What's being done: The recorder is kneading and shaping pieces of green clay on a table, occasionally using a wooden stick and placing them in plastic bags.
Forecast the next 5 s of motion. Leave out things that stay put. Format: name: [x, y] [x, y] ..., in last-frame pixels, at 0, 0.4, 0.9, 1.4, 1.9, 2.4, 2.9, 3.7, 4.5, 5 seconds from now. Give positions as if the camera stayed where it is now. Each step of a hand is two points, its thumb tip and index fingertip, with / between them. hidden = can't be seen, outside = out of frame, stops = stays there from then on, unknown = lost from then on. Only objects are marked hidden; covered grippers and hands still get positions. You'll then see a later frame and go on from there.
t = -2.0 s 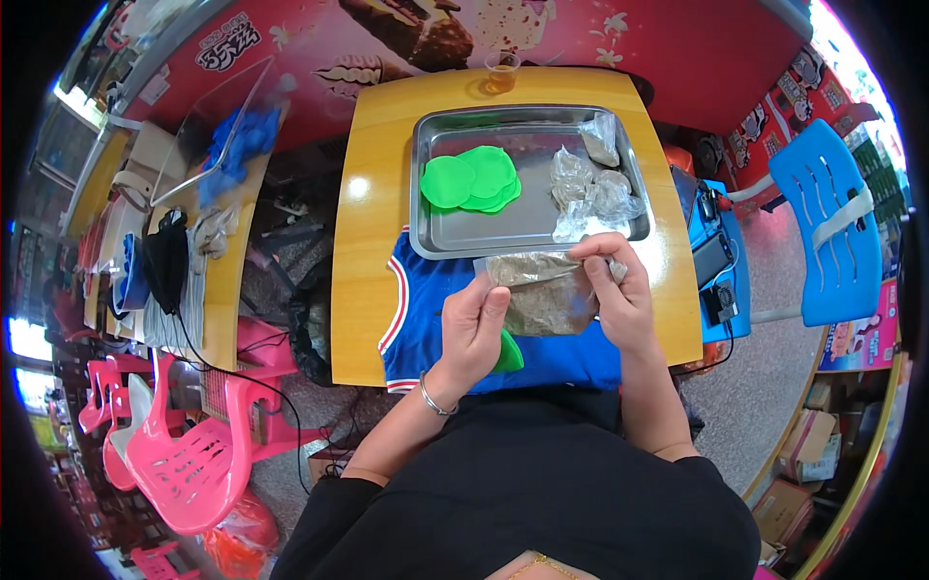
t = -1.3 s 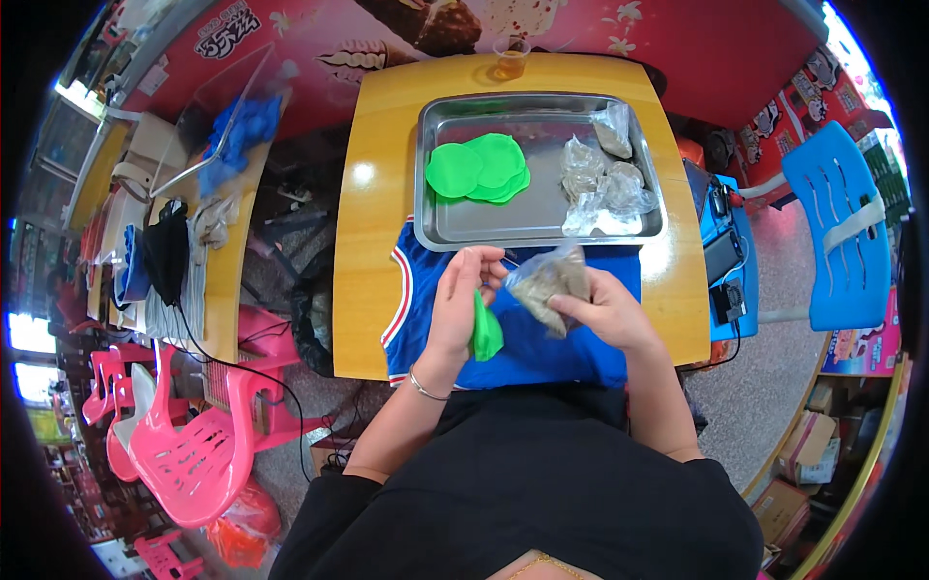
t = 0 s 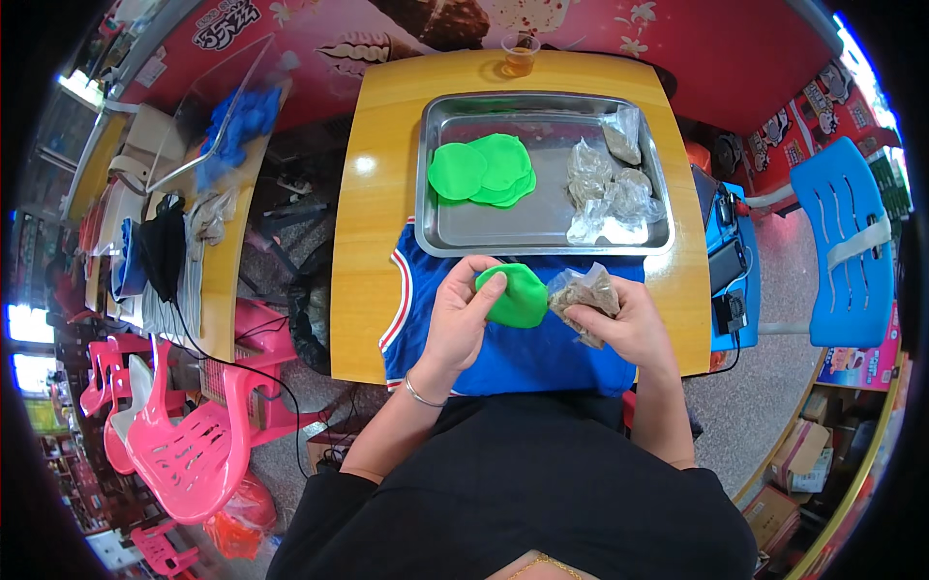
clear plastic bag of brown filling: [585, 302] [579, 293] [571, 317] [565, 323] [566, 324] [569, 317] [572, 313] [570, 334] [570, 328] [563, 330]
round green pouch: [514, 294] [524, 304] [528, 323] [525, 323] [521, 321] [519, 311] [523, 311] [526, 333] [519, 331] [508, 333]
left hand: [506, 274]/[506, 262] [538, 297]/[539, 293] [541, 304]/[541, 308] [533, 294]/[537, 301] [528, 290]/[536, 297] [536, 295]/[540, 296] [546, 302]/[549, 296] [554, 325]/[544, 311] [536, 303]/[549, 303] [535, 309]/[530, 312]
right hand: [574, 309]/[573, 300] [565, 297]/[564, 284] [563, 325]/[563, 316] [561, 304]/[556, 316] [558, 305]/[559, 292] [556, 306]/[561, 297] [559, 306]/[561, 297] [566, 331]/[566, 309] [567, 324]/[570, 309] [548, 328]/[555, 316]

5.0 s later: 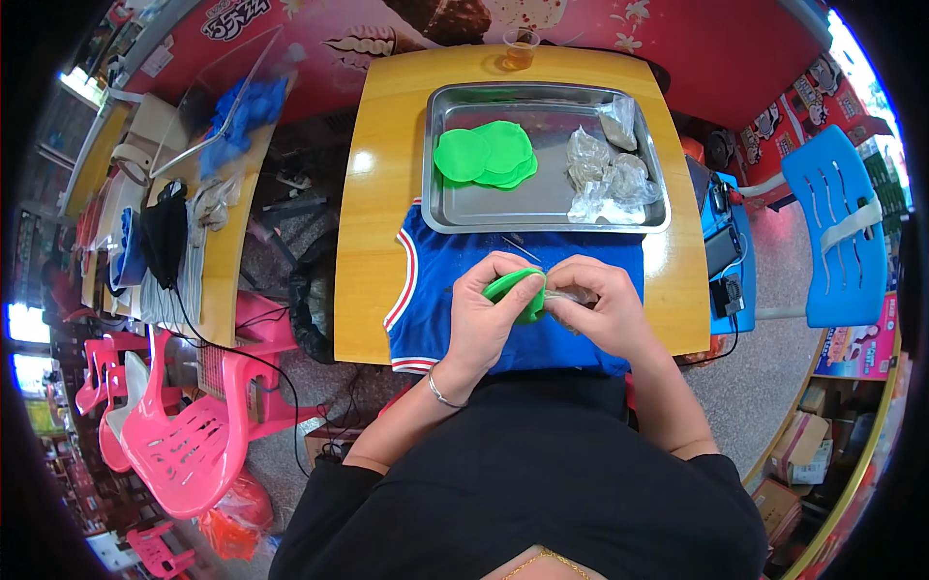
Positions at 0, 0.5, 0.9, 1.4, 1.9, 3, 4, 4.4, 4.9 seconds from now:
clear plastic bag of brown filling: [569, 297] [572, 293] [575, 287] [577, 283] [583, 275] [569, 274] [586, 273] [570, 278] [578, 267]
round green pouch: [518, 294] [530, 303] [533, 297] [531, 292] [530, 278] [532, 295] [547, 275] [538, 268] [534, 263]
left hand: [543, 275]/[538, 279] [551, 288]/[551, 276] [534, 264]/[534, 268] [542, 266]/[543, 261] [550, 280]/[543, 254] [526, 261]/[534, 264] [563, 278]/[549, 249] [553, 273]/[539, 249] [549, 265]/[548, 247]
right hand: [555, 296]/[561, 284] [557, 295]/[570, 277] [580, 266]/[576, 246] [560, 288]/[569, 271] [572, 290]/[573, 250] [565, 271]/[569, 257] [572, 264]/[577, 252] [566, 267]/[570, 255] [576, 285]/[583, 235]

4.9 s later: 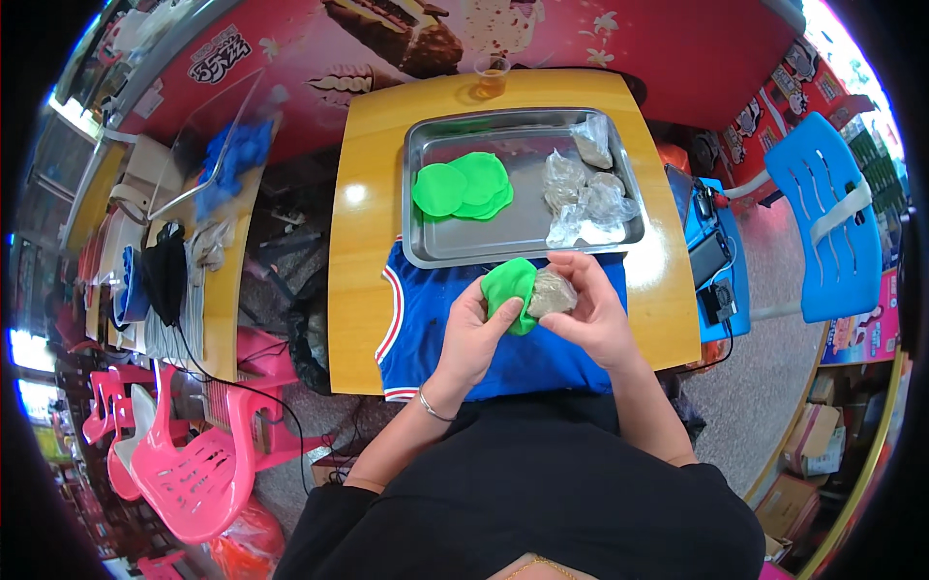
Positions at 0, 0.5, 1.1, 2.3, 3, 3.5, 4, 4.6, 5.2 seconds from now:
clear plastic bag of brown filling: [550, 294] [565, 313] [576, 337] [567, 339] [570, 329] [572, 317] [565, 334] [567, 315] [561, 327]
round green pouch: [509, 293] [525, 317] [550, 339] [553, 341] [540, 335] [536, 330] [537, 337] [537, 331] [529, 336]
left hand: [523, 294]/[523, 276] [542, 329]/[517, 296] [546, 341]/[538, 336] [550, 340]/[542, 337] [541, 319]/[544, 318] [557, 337]/[549, 306] [542, 320]/[542, 311] [532, 314]/[536, 315] [550, 322]/[554, 315]
right hand: [549, 312]/[554, 263] [555, 312]/[561, 300] [575, 349]/[574, 323] [574, 340]/[574, 335] [571, 336]/[569, 322] [570, 330]/[575, 298] [569, 341]/[574, 325] [573, 319]/[578, 313] [557, 320]/[565, 315]

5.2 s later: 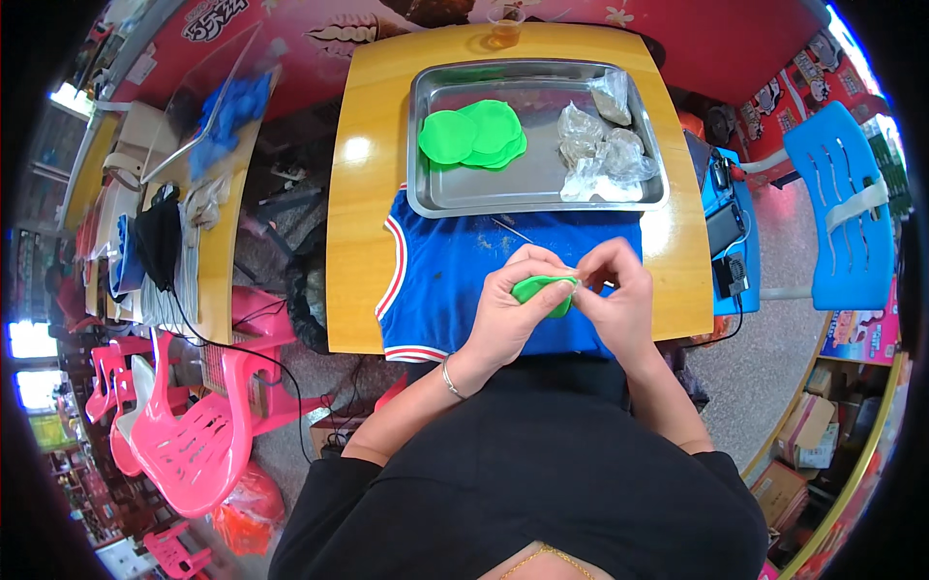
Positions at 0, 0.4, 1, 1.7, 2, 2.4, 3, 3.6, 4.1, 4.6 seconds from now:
clear plastic bag of brown filling: [576, 286] [559, 276] hidden hidden hidden hidden hidden hidden hidden hidden
round green pouch: [543, 294] [528, 272] [538, 301] [527, 263] [533, 259] [529, 265] [526, 265] [653, 274] [647, 320] [553, 255]
left hand: [567, 279]/[571, 272] [529, 240]/[535, 245] [551, 254]/[550, 263] [510, 246]/[518, 244] [521, 239]/[526, 238] [530, 244]/[527, 234] [524, 251]/[528, 238] [493, 237]/[560, 219] [480, 228]/[552, 217] [541, 253]/[555, 223]
right hand: [573, 278]/[582, 273] [557, 298]/[561, 268] [521, 336]/[533, 264] [537, 294]/[547, 258] [537, 293]/[550, 255] [535, 295]/[547, 258] [563, 285]/[575, 280] [633, 215]/[626, 242] [597, 268]/[612, 263] [577, 247]/[582, 239]

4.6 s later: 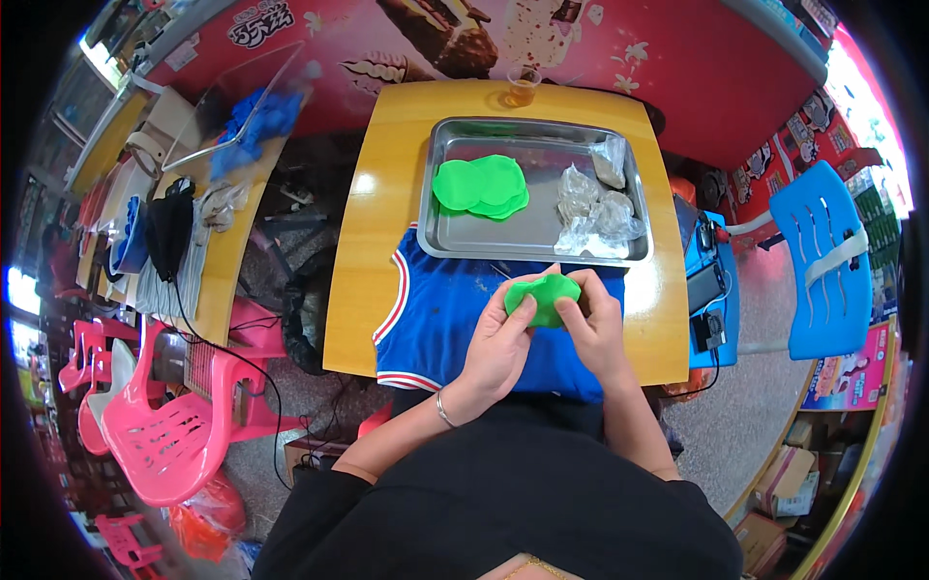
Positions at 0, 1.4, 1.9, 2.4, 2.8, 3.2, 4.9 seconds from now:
round green pouch: [543, 297] [540, 327] [554, 337] [635, 370] [688, 454] [625, 458] hidden
left hand: [533, 293]/[547, 269] [542, 341]/[557, 300] [554, 338]/[568, 322] [635, 376]/[642, 359] [638, 401]/[651, 388] [634, 436]/[646, 427] [610, 451]/[607, 449]
right hand: [564, 291]/[570, 286] [560, 341]/[569, 322] [572, 352]/[579, 340] [644, 385]/[658, 374] [694, 454]/[699, 457] [629, 456]/[633, 459] [574, 453]/[576, 454]

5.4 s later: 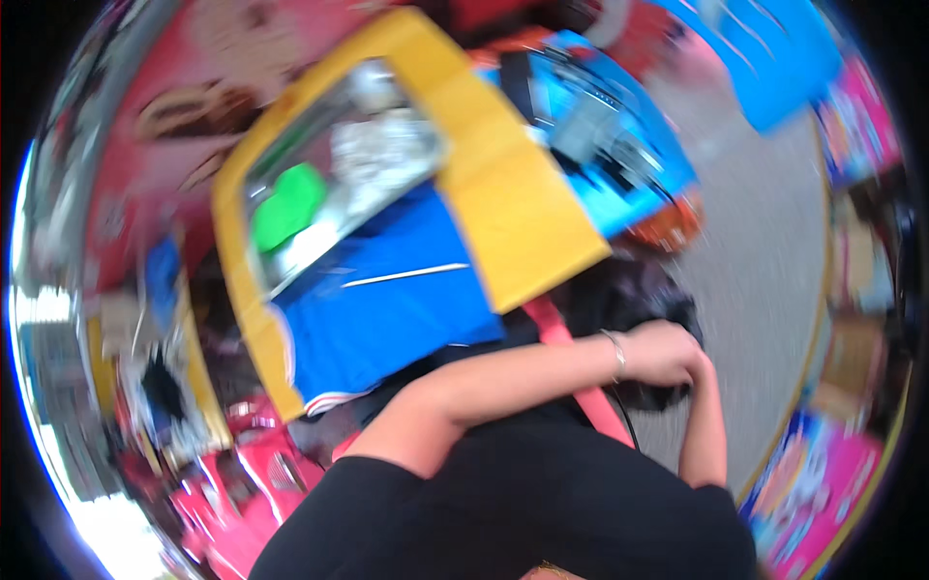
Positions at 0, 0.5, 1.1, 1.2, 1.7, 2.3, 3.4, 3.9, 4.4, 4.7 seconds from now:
round green pouch: [274, 222] [274, 222] [266, 227] [256, 229] [300, 306] [302, 298] [301, 290] [318, 266] [315, 280] [318, 265]
left hand: [687, 375]/[699, 370] [339, 219]/[334, 198] [262, 240]/[264, 228] [261, 236]/[263, 231] [287, 301]/[298, 293] [302, 297]/[306, 306] [306, 294]/[292, 304] [324, 288]/[319, 284] [333, 285]/[326, 300] [332, 276]/[321, 277]
right hand: [657, 343]/[655, 346] [590, 210]/[603, 223] [510, 216]/[513, 219] [453, 242]/[448, 232] [318, 287]/[314, 259] [316, 296]/[327, 259] [322, 293]/[316, 276] [339, 277]/[318, 255] [330, 279]/[321, 263] [339, 276]/[332, 261]

